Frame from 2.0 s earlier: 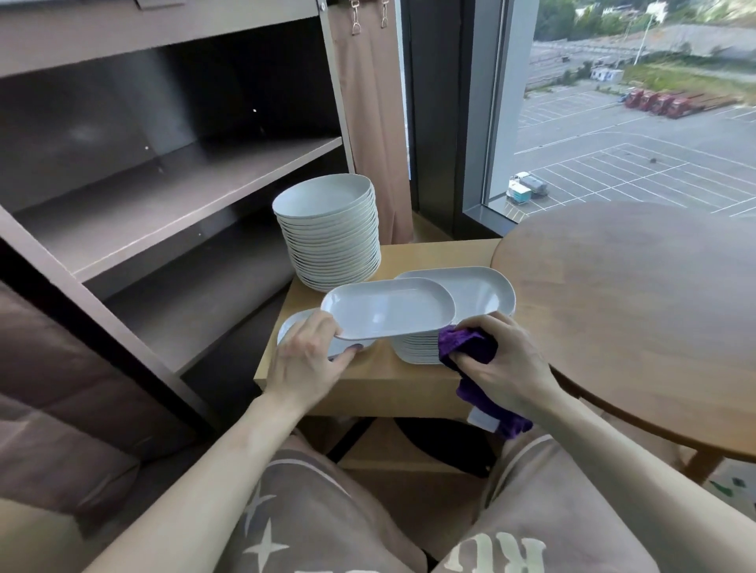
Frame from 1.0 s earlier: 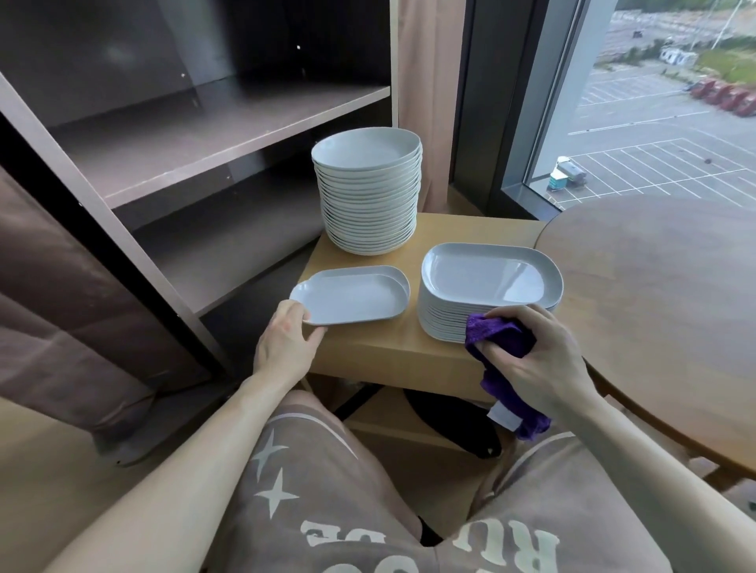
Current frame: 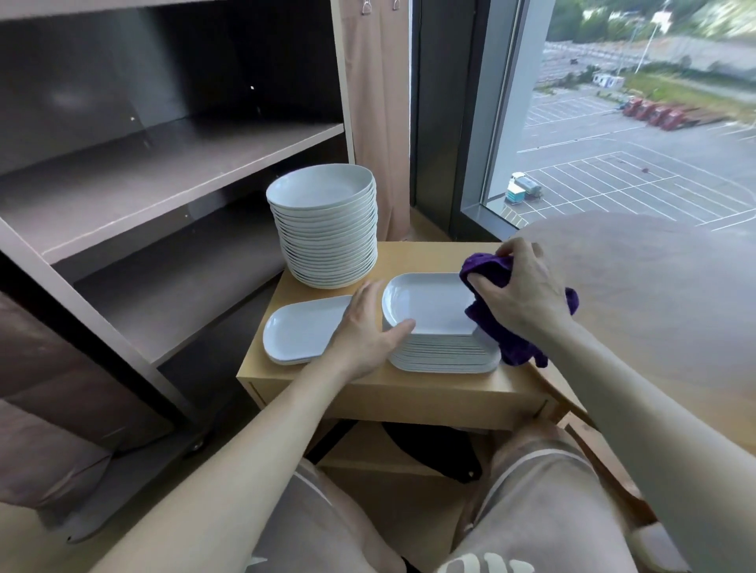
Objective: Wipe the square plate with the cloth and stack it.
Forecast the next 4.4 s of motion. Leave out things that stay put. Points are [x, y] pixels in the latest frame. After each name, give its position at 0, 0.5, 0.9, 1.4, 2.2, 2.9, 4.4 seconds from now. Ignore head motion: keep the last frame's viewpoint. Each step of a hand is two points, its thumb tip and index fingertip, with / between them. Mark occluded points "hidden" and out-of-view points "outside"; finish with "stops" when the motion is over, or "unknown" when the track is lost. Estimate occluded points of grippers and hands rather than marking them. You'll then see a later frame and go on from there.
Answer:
purple cloth: [502, 307] [500, 309] [463, 302] [461, 316] [492, 297] [480, 314] [470, 299]
left hand: [414, 319]/[381, 276] [434, 333]/[391, 277] [420, 338]/[402, 280] [425, 334]/[392, 270] [420, 335]/[391, 276] [425, 332]/[395, 274] [429, 333]/[393, 267]
right hand: [471, 274]/[494, 258] [460, 293]/[466, 273] [401, 298]/[392, 280] [425, 325]/[409, 315] [424, 286]/[424, 274] [423, 307]/[437, 317] [412, 298]/[414, 307]

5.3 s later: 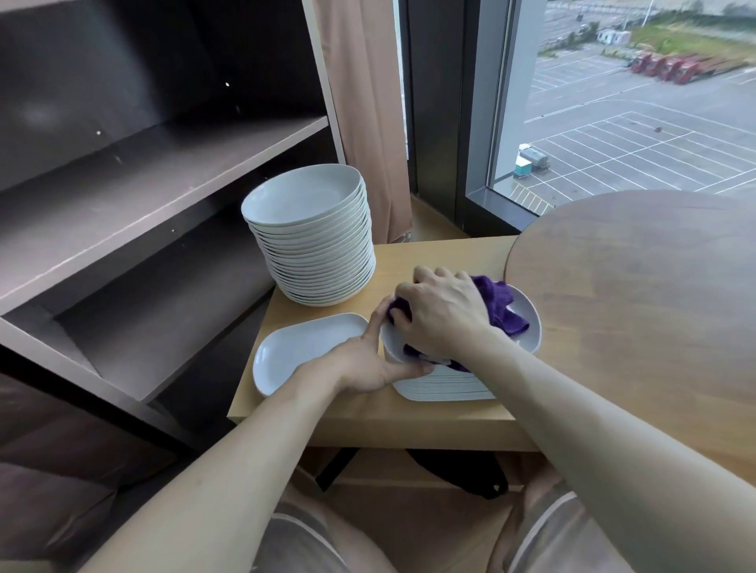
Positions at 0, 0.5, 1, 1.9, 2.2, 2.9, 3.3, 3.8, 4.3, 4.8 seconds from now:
purple cloth: [478, 312] [501, 335] [542, 318] [526, 370] [540, 396] [541, 392] [522, 398] [502, 404] stops
white rounded rectangular plate: [463, 321] [463, 321] [463, 321] [461, 324] [466, 326] [463, 326] [385, 302] [317, 349] [317, 359] [313, 352]
left hand: [436, 367]/[390, 287] [434, 365]/[393, 288] [432, 366]/[393, 289] [439, 366]/[396, 289] [437, 366]/[425, 322] [404, 377]/[415, 372] [333, 347]/[341, 350] [293, 395]/[292, 397] [285, 399]/[287, 403] [298, 409]/[294, 380]
right hand: [392, 301]/[406, 301] [446, 335]/[452, 329] [477, 291]/[484, 292] [481, 346]/[487, 330] [515, 366]/[512, 345] [517, 359]/[515, 333] [496, 370]/[499, 341] [478, 380]/[479, 350] stops

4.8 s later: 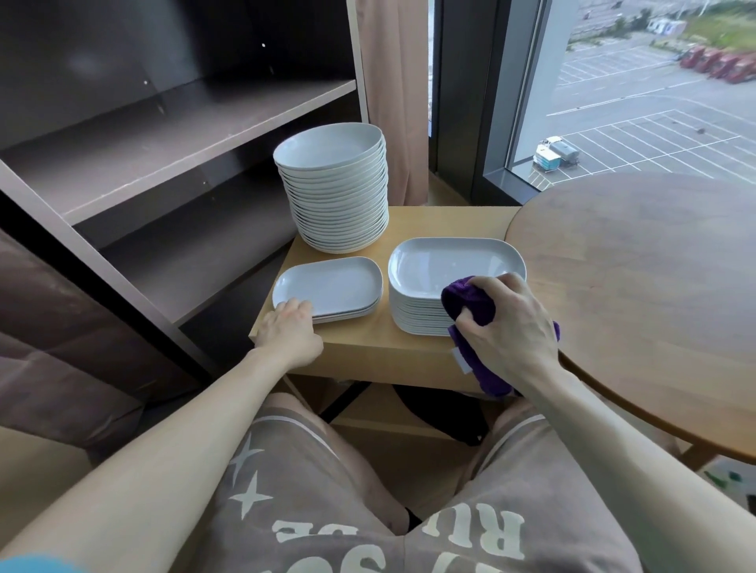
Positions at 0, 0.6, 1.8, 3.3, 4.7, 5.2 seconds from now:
purple cloth: [481, 328] [504, 310] [476, 259] [482, 263] [501, 261] [484, 263]
left hand: [310, 332]/[308, 310] [447, 293]/[397, 231] [427, 304]/[403, 245] [423, 303]/[397, 246] [426, 302]/[401, 246] [426, 298]/[397, 240]
right hand: [464, 307]/[469, 283] [492, 285]/[495, 263] [401, 254]/[401, 254] [405, 255]/[409, 254] [431, 251]/[439, 248] [420, 275]/[416, 276]

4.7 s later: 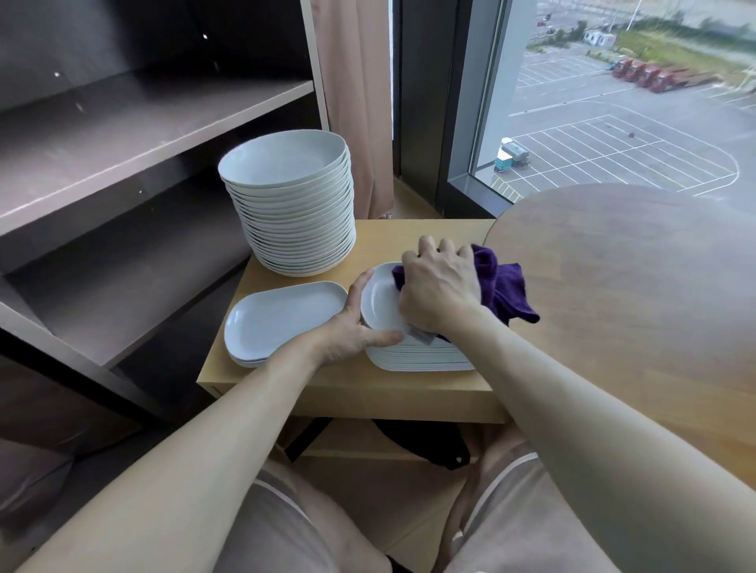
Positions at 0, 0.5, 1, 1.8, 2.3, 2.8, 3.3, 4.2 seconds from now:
purple cloth: [484, 288] [468, 293] [505, 309] [462, 304] [522, 319] [490, 297] [451, 310] [499, 340]
left hand: [404, 338]/[372, 271] [405, 336]/[369, 266] [404, 339]/[372, 268] [402, 337]/[367, 266] [407, 338]/[371, 266] [403, 334]/[366, 268] [405, 335]/[365, 267] [408, 330]/[412, 307]
right hand: [408, 279]/[416, 274] [397, 310]/[391, 308] [464, 284]/[470, 283] [368, 296]/[375, 287] [469, 301]/[468, 295] [426, 282]/[419, 273] [390, 318]/[383, 306] [478, 325]/[479, 301]

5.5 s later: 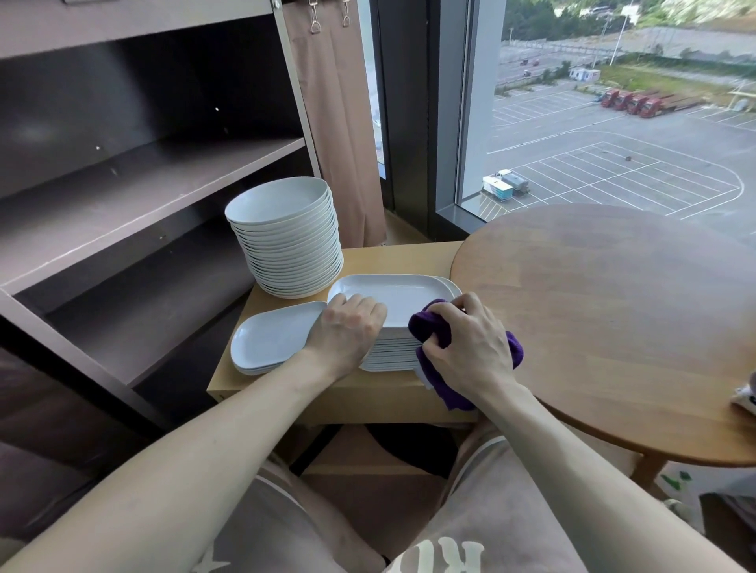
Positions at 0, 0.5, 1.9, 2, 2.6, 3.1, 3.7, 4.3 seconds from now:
purple cloth: [451, 348] [440, 354] [449, 314] [444, 296] [447, 305] [418, 302] [427, 320] [465, 302]
white rounded rectangular plate: [392, 300] [328, 284] [280, 329] stops
left hand: [348, 338]/[362, 335] [282, 329]/[295, 319] [333, 330]/[323, 297] [360, 319]/[341, 275] [381, 340]/[352, 286] [383, 343]/[356, 280] [384, 346]/[355, 282] [382, 338]/[354, 286]
right hand: [433, 334]/[433, 316] [421, 343]/[422, 326] [432, 296]/[430, 278] [426, 284]/[426, 266] [411, 297]/[410, 281] [343, 293]/[349, 299] [379, 315]/[391, 322] [410, 281]/[425, 288]

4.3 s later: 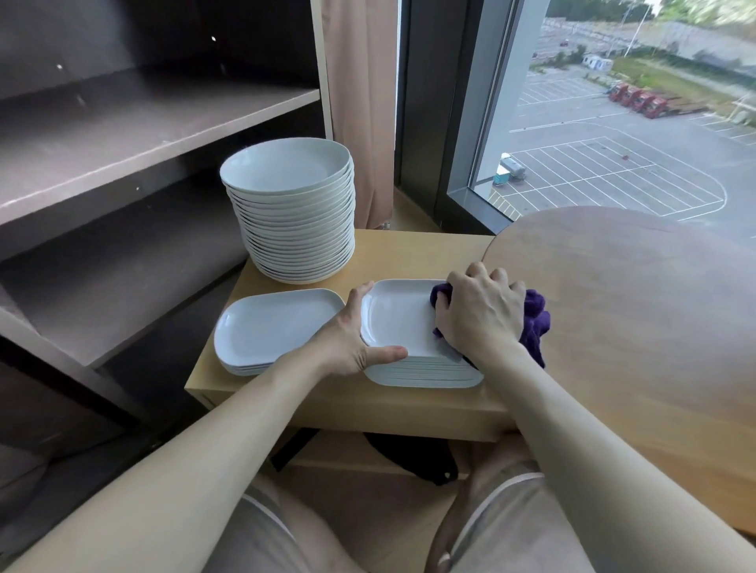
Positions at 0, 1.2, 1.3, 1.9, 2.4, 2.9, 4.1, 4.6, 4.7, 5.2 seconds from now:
purple cloth: [506, 319] [479, 332] [517, 327] [474, 306] [447, 318] [502, 326] [455, 321] [516, 326] [514, 321] [475, 325]
left hand: [407, 355]/[372, 282] [407, 356]/[370, 277] [405, 357]/[368, 278] [406, 359]/[369, 277] [409, 367]/[372, 277] [412, 367]/[373, 282] [406, 370]/[379, 273] [408, 363]/[375, 276] stops
right hand: [443, 286]/[457, 294] [431, 337]/[435, 325] [458, 323]/[460, 316] [393, 292]/[398, 289] [369, 323]/[370, 316] [454, 334]/[458, 329] [378, 312]/[385, 300] [457, 309]/[469, 300] [461, 298]/[467, 296] [395, 309]/[401, 309]

